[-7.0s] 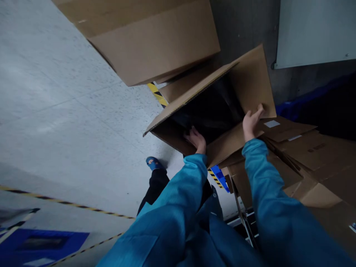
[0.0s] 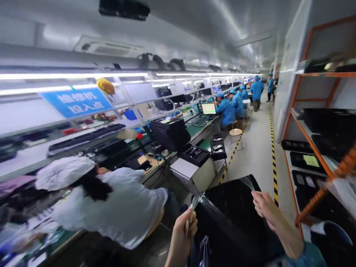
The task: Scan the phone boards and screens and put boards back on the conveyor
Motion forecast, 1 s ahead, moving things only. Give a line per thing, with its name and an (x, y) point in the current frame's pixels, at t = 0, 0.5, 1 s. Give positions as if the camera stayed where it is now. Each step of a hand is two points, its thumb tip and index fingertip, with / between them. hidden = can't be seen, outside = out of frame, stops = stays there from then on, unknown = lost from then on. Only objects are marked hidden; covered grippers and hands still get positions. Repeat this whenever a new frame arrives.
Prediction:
black plastic tray pack wrapped in film: (229, 221) (237, 115) (219, 108)
left hand: (191, 207)/(188, 221) (225, 113)/(225, 118) (215, 108)/(215, 110)
right hand: (249, 194)/(262, 203) (240, 110)/(244, 112) unknown

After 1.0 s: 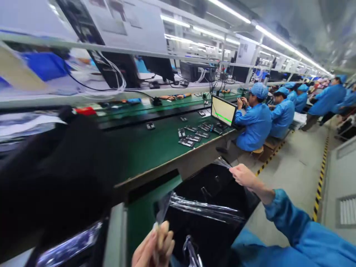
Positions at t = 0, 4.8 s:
left hand: (162, 232)/(159, 237) (183, 122)/(180, 123)

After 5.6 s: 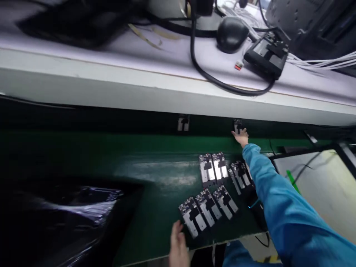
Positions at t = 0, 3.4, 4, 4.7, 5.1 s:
black plastic tray pack wrapped in film: (70, 222) (70, 222) (70, 222) (70, 222) (62, 247)
left hand: (179, 233)/(174, 221) outside unknown
right hand: (236, 133)/(246, 130) outside outside outside (96, 218)/(109, 209)

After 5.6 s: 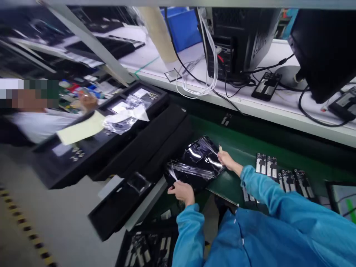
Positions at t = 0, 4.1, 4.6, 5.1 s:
black plastic tray pack wrapped in film: (196, 165) (206, 151) stops
phone board with silver plate: hidden (230, 104) (224, 107) (216, 110)
small knife with pale handle: (221, 151) hidden hidden (215, 139)
right hand: (217, 152)/(217, 157) (233, 107)/(236, 105) (227, 111)/(232, 106) (234, 120)/(234, 119)

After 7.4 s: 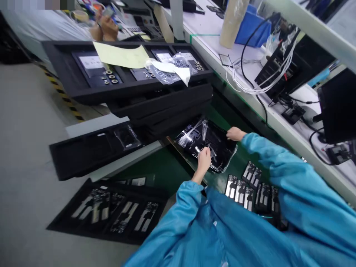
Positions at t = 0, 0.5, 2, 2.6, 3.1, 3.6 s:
black plastic tray pack wrapped in film: (207, 144) (217, 146) (210, 149) (208, 146) (208, 147) (207, 138)
small knife with pale handle: hidden hidden (217, 132) (217, 132) (217, 133) (223, 124)
strip of clear plastic wrap: (205, 135) (194, 176) (185, 126) (175, 137) (175, 141) hidden
left hand: (208, 149)/(210, 155) (180, 182)/(181, 186) (182, 134)/(185, 133) (168, 149)/(171, 148) (168, 154)/(166, 152) unknown
right hand: (227, 139)/(229, 139) (205, 173)/(205, 178) (219, 133)/(218, 134) (219, 132)/(217, 132) (217, 132)/(215, 131) (221, 124)/(224, 129)

